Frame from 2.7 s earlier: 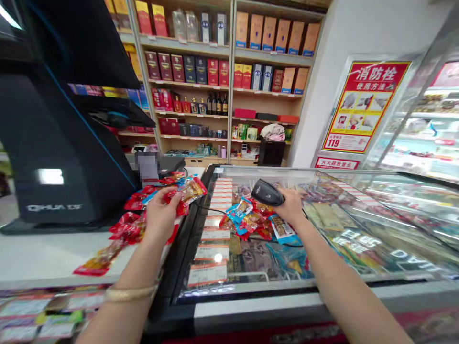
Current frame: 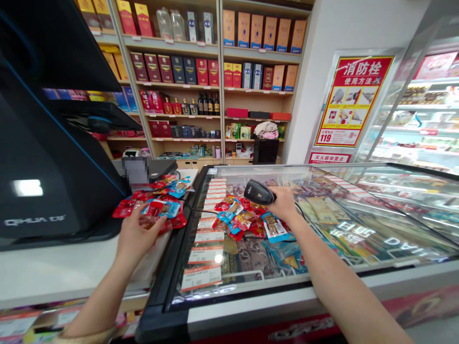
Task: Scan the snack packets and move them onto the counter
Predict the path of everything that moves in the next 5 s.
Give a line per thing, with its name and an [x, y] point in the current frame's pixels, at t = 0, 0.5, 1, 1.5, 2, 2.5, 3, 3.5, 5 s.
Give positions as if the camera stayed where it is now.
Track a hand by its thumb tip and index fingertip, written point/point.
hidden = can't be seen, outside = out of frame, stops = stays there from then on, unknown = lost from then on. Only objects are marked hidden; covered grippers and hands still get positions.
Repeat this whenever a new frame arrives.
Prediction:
black barcode scanner: [260, 193] [257, 195] [248, 208] [270, 184] [266, 187] [264, 189] [261, 190] [247, 203] [260, 190]
red snack packet: [149, 222] [208, 194] [213, 203] [247, 212] [239, 217] [239, 217] [239, 217] hidden hidden
blue snack packet: [162, 208] [162, 208] [162, 208] [162, 208] [162, 208] [158, 202] [189, 192] [208, 195] [231, 204]
left hand: [169, 215]/[157, 207] [200, 185]/[212, 184] [210, 191]/[219, 194] [250, 222]/[253, 206] [181, 210]/[171, 195] [178, 208]/[173, 201] [195, 195]/[184, 182] [210, 198]/[210, 194] unknown
right hand: [263, 201]/[262, 193] [260, 203]/[259, 195] [255, 212]/[250, 205] [272, 192]/[273, 186] [271, 194]/[270, 189] [269, 197]/[267, 190] [264, 198]/[263, 192] [254, 210]/[249, 201] [263, 198]/[263, 191]

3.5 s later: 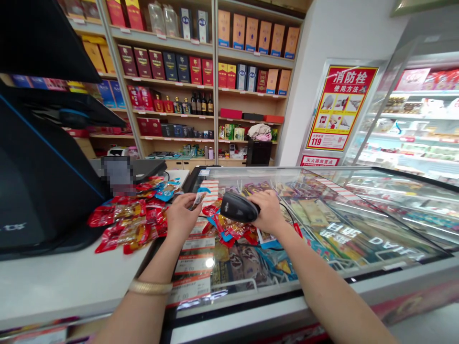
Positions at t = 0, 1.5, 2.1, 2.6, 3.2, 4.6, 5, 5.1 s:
black barcode scanner: [240, 207] [254, 193] [252, 195] [248, 199] [238, 211] [253, 194] stops
blue snack packet: [198, 199] [223, 208] [223, 208] [223, 208] hidden hidden hidden hidden
red snack packet: hidden [155, 216] [157, 211] [184, 205] [190, 199] [232, 223] stops
red snack packet: [117, 238] [117, 238] [117, 238] [117, 238] [117, 238] [117, 238] [123, 229] [126, 228]
right hand: [247, 214]/[242, 205] [256, 202]/[257, 195] [255, 204]/[255, 196] [252, 207]/[251, 199] [245, 217]/[240, 208] [255, 202]/[257, 195] stops

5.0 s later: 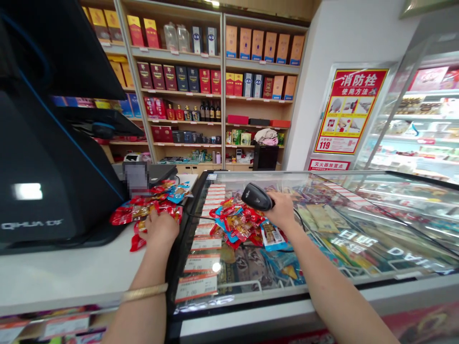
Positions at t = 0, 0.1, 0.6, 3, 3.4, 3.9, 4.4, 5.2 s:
black barcode scanner: [257, 198] [258, 198] [249, 204] [260, 195] [251, 203] [240, 217] [247, 208] [254, 201]
red snack packet: [145, 225] [147, 224] [203, 207] [236, 219] hidden hidden hidden hidden
red snack packet: [140, 240] [140, 240] [140, 240] [155, 205] [192, 205] [197, 207] [204, 204] [214, 214]
left hand: [179, 218]/[170, 216] [175, 212]/[172, 214] [184, 199]/[189, 192] [159, 198]/[155, 202] [175, 200]/[172, 199] [180, 201]/[177, 203] [199, 196]/[194, 201] [184, 202]/[174, 194]
right hand: [261, 206]/[261, 199] [260, 207]/[260, 199] [253, 213]/[252, 205] [261, 204]/[262, 198] [255, 212]/[253, 205] [246, 224]/[244, 217] [251, 216]/[249, 208] [258, 209]/[257, 203]

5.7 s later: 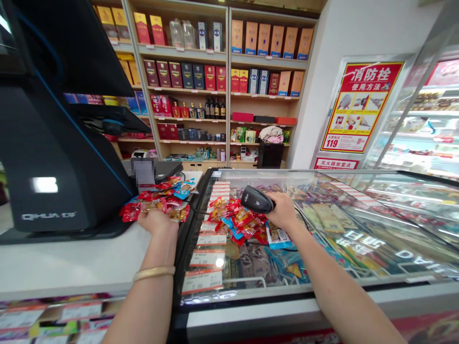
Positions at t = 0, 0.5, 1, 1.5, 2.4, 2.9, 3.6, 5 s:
black barcode scanner: [257, 200] [256, 201] [256, 201] [250, 207] [265, 192] [263, 193] [261, 196] [248, 212]
red snack packet: [155, 207] [169, 205] [181, 203] [205, 199] [222, 207] [218, 210] [218, 210] hidden
red snack packet: hidden hidden hidden [170, 210] [170, 210] [170, 210] [168, 207] [201, 216]
right hand: [262, 208]/[259, 201] [262, 209]/[259, 202] [259, 208]/[258, 202] [256, 215]/[253, 206] [267, 202]/[268, 194] [266, 203]/[267, 195] [265, 206]/[264, 197] [253, 218]/[251, 210]

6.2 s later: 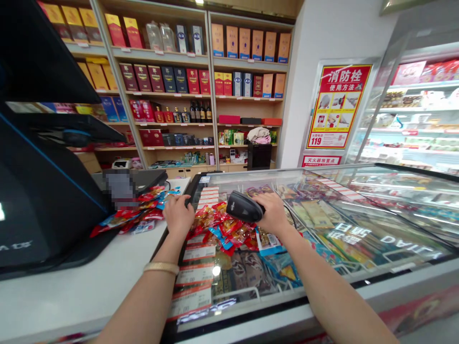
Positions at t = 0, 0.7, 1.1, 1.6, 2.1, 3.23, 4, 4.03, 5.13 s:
black barcode scanner: [245, 207] [246, 208] [246, 207] [249, 202] [254, 198] [251, 201] [239, 215] [239, 215] [251, 201]
blue snack packet: [169, 196] [169, 195] [192, 189] [207, 189] [211, 198] hidden hidden hidden hidden
clear brown snack packet: hidden hidden hidden hidden [173, 197] hidden [201, 203] [201, 203] hidden
left hand: [190, 204]/[192, 198] [167, 203]/[167, 204] [184, 187]/[185, 194] [204, 196]/[198, 196] [213, 201]/[214, 199] unknown
right hand: [250, 214]/[248, 206] [251, 214]/[248, 207] [252, 213]/[250, 204] [254, 210]/[253, 203] [256, 207]/[257, 199] [255, 210]/[255, 202] [246, 220]/[242, 211] [246, 220]/[243, 211] [253, 209]/[255, 201]

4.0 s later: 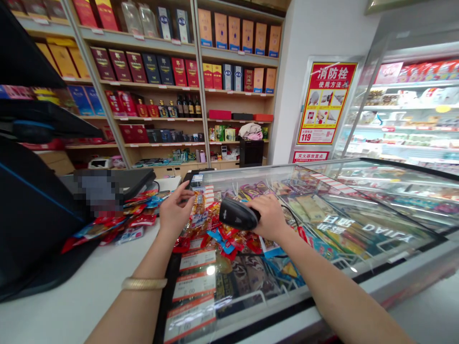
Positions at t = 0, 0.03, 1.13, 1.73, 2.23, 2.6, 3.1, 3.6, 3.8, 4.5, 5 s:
black barcode scanner: [238, 215] [238, 215] [251, 200] [250, 203] [249, 202] [247, 201] [250, 198] [253, 196] [254, 196] [250, 199] [249, 199]
red snack packet: hidden hidden hidden [137, 208] [183, 186] [207, 187] [211, 189] [227, 208] [221, 213] stops
red snack packet: hidden hidden hidden hidden [141, 219] [141, 219] [141, 219] [141, 219] [141, 219] [162, 205] [175, 196]
left hand: [196, 196]/[191, 183] [197, 197]/[192, 183] [177, 203]/[178, 194] [151, 217]/[142, 205] [187, 195]/[176, 178] [206, 199]/[200, 182] [207, 200]/[201, 180] [223, 208]/[228, 200] [206, 205]/[208, 194] unknown
right hand: [246, 220]/[242, 211] [246, 220]/[242, 211] [253, 208]/[254, 200] [256, 210]/[253, 202] [254, 210]/[252, 202] [251, 210]/[251, 202] [253, 208]/[253, 199] [255, 206]/[255, 198] [255, 205]/[256, 197] [255, 207]/[254, 199] [253, 208]/[253, 200]

